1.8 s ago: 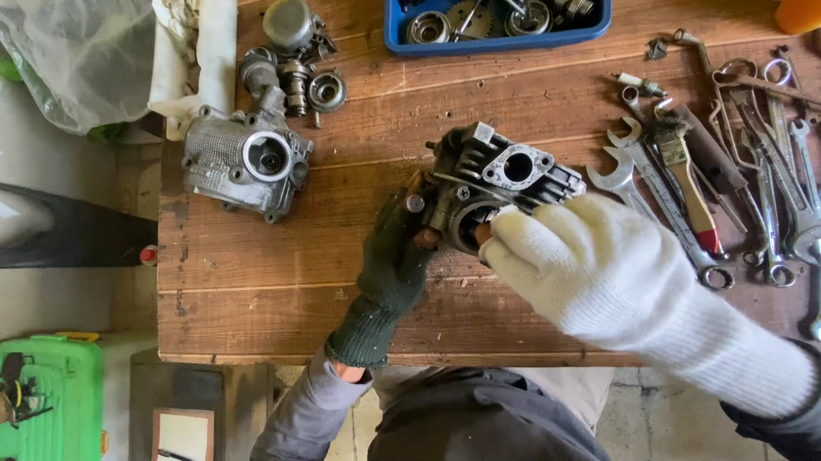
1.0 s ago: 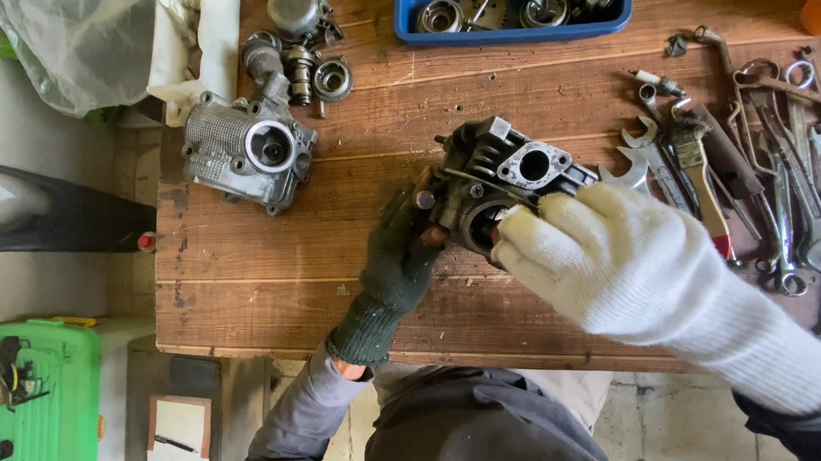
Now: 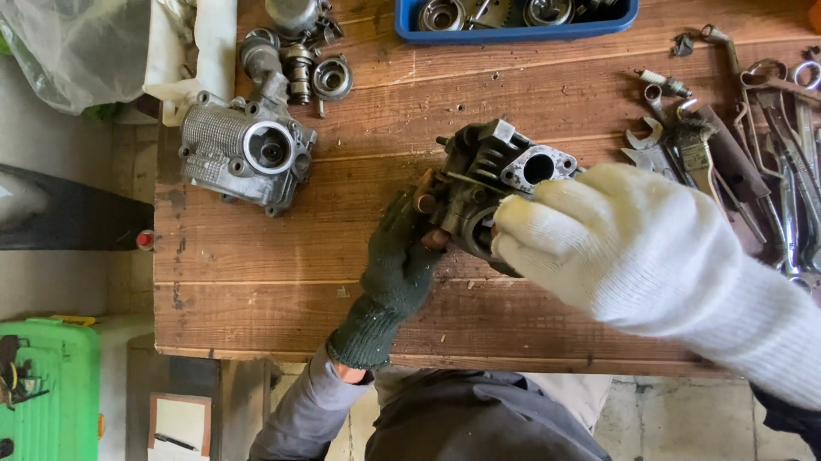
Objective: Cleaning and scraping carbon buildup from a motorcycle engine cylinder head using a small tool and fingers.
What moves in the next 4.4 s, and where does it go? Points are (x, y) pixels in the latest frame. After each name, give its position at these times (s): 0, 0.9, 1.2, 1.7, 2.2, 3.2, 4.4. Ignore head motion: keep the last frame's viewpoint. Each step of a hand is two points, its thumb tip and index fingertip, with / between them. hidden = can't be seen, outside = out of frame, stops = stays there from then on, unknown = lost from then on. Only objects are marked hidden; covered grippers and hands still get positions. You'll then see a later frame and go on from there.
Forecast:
dark finned cylinder head: (509, 188) (510, 190) (508, 190) (509, 193) (515, 189) (529, 188) (522, 186)
left hand: (439, 229)/(432, 181) (439, 233)/(431, 183) (437, 233)/(431, 182) (505, 283)/(488, 228) (540, 256)/(518, 180) (525, 241)/(513, 218) (480, 260)/(453, 208)
right hand: (513, 196)/(525, 218) (502, 218)/(542, 233) (519, 217)/(525, 230) (536, 198)/(556, 252) (548, 190)/(524, 222) (557, 247)/(569, 258) (537, 255)/(540, 242)

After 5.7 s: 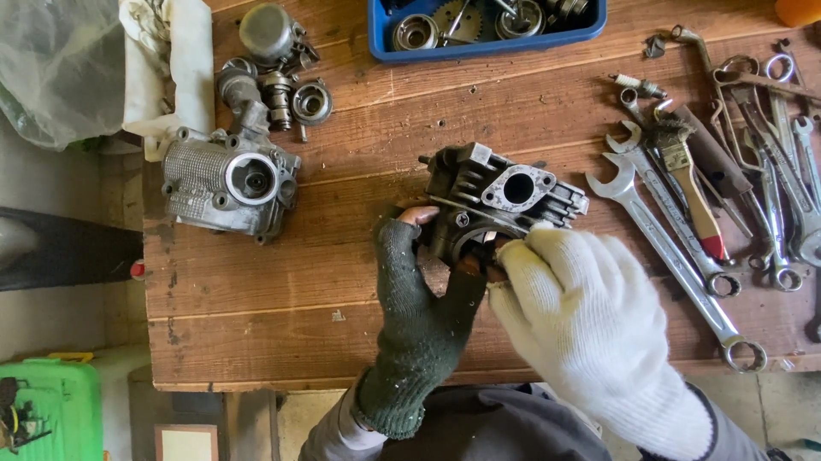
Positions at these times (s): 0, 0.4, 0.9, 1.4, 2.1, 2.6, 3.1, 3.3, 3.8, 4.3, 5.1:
dark finned cylinder head: (500, 207) (503, 211) (502, 209) (495, 208) (496, 209) (494, 209) (490, 208) (489, 209) (495, 211) (490, 247) (486, 275)
left hand: (471, 252)/(437, 212) (476, 252)/(442, 223) (466, 277)/(434, 207) (468, 279)/(428, 211) (465, 279)/(427, 212) (465, 281)/(424, 212) (462, 283)/(422, 211) (465, 285)/(423, 209) (465, 288)/(425, 213) (475, 318)/(414, 252) (470, 353)/(427, 312)
right hand: (502, 270)/(515, 258) (500, 267)/(514, 260) (497, 261)/(516, 258) (494, 253)/(523, 279) (504, 246)/(523, 284) (503, 249)/(527, 287) (508, 243)/(521, 295) (502, 241)/(528, 294) (511, 255)/(539, 293) (511, 310)/(516, 297) (511, 345)/(531, 378)

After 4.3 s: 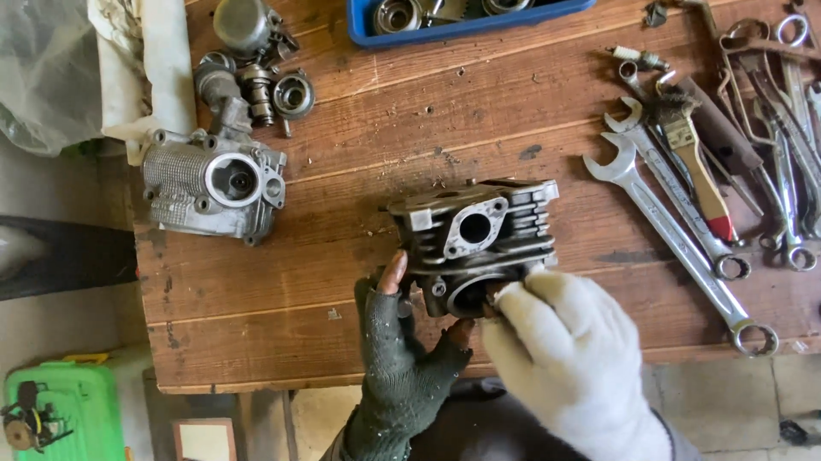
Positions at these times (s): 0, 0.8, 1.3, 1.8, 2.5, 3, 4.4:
dark finned cylinder head: (477, 243) (476, 271) stops
left hand: (464, 317)/(396, 253) (464, 350)/(417, 312) (460, 343)/(418, 320) (465, 344)/(412, 315) (466, 345)/(417, 314) (467, 345)/(417, 314) (465, 353)/(388, 307)
right hand: (502, 307)/(506, 295) (503, 343)/(524, 377) (495, 363)/(521, 361) (500, 369)/(517, 357) (494, 364)/(516, 350) (505, 355)/(515, 353) (501, 354)/(513, 347)

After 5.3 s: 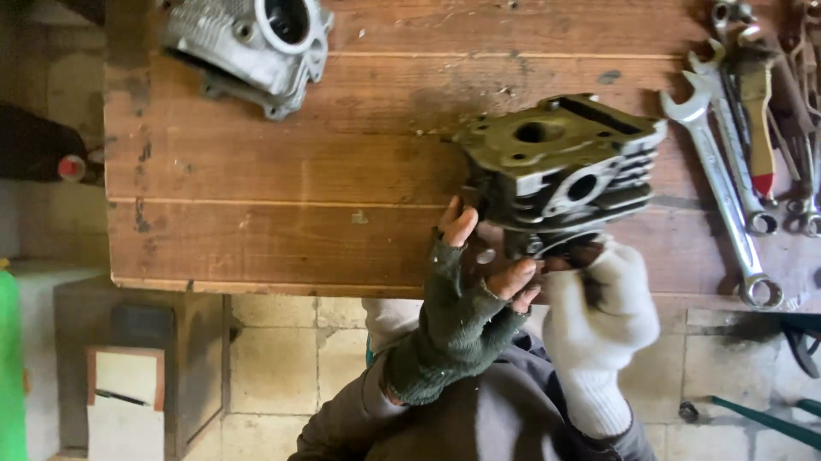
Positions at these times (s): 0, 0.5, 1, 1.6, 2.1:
dark finned cylinder head: (559, 177) (569, 172) (573, 172) (574, 164) (544, 171)
left hand: (522, 284)/(527, 265) (575, 256)/(556, 225) (560, 269)/(563, 227) (551, 234)/(571, 180) (498, 257)/(519, 195)
right hand: (569, 257)/(572, 254) (569, 260)/(591, 245) (573, 266)/(591, 253) (570, 279)/(580, 251) (555, 294)/(553, 258)

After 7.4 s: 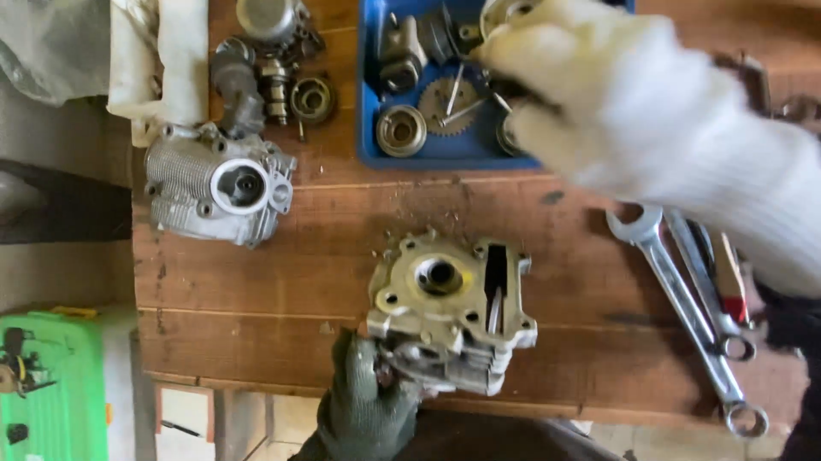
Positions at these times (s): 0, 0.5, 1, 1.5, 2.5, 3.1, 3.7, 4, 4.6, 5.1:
dark finned cylinder head: (446, 311) (432, 318) (414, 317) (400, 313) (397, 312) (401, 314) (386, 314) (373, 313) (386, 314) (427, 321)
short steel rocker shaft: hidden (671, 418) (534, 395) (510, 380) (539, 365) (542, 359) (497, 368) (490, 365) (435, 364) hidden
left hand: (410, 441)/(394, 414) (412, 393)/(413, 361) (399, 393)/(387, 345) (381, 392)/(359, 340) (381, 391)/(364, 342) (384, 389)/(370, 347) (366, 384)/(342, 355) (349, 383)/(323, 347) (345, 371)/(344, 328) (399, 396)/(389, 347)
right hand: (528, 91)/(501, 66) (680, 436)/(672, 389) (555, 394)/(537, 374) (510, 402)/(513, 350) (546, 371)/(536, 339) (552, 351)/(528, 336) (502, 378)/(502, 374) (508, 371)/(495, 352) (459, 371)/(452, 359) (484, 381)/(481, 378)

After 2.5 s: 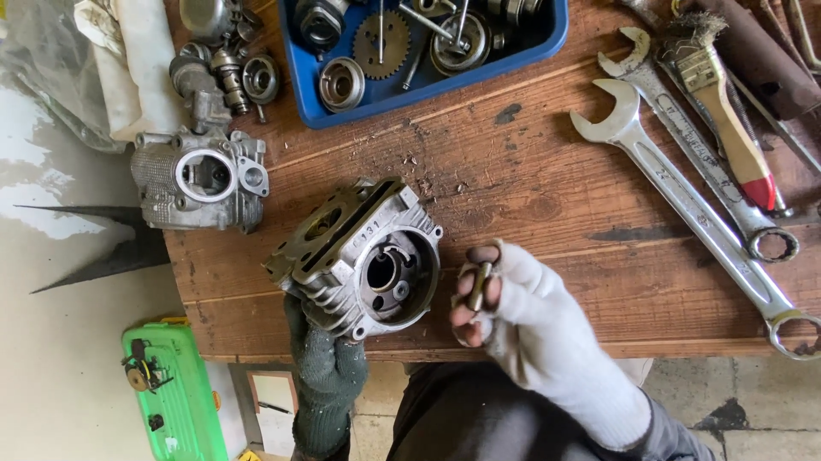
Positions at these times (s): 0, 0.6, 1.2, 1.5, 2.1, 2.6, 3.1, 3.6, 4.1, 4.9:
dark finned cylinder head: (357, 260) (361, 261) (348, 264) (351, 269) (353, 265) (367, 259) (388, 256) (395, 257) stops
short steel rocker shaft: (480, 286) (491, 281) (444, 297) (426, 293) (359, 296) hidden hidden hidden hidden hidden
left hand: (349, 336)/(326, 292) (353, 335)/(332, 296) (338, 332)/(305, 306) (335, 335)/(304, 304) (318, 322)/(313, 283) (359, 338)/(341, 292) (364, 333)/(370, 279) (367, 330)/(389, 292) (378, 329)/(378, 300) (389, 334)/(375, 297)
right hand: (486, 291)/(476, 259) (498, 270)/(477, 260) (450, 306)/(450, 302) (449, 296)/(429, 278) (385, 301)/(375, 289) (419, 309)/(416, 306) (454, 304)/(464, 309) (462, 304)/(454, 301) (458, 308)/(443, 305) (465, 301)/(464, 305)

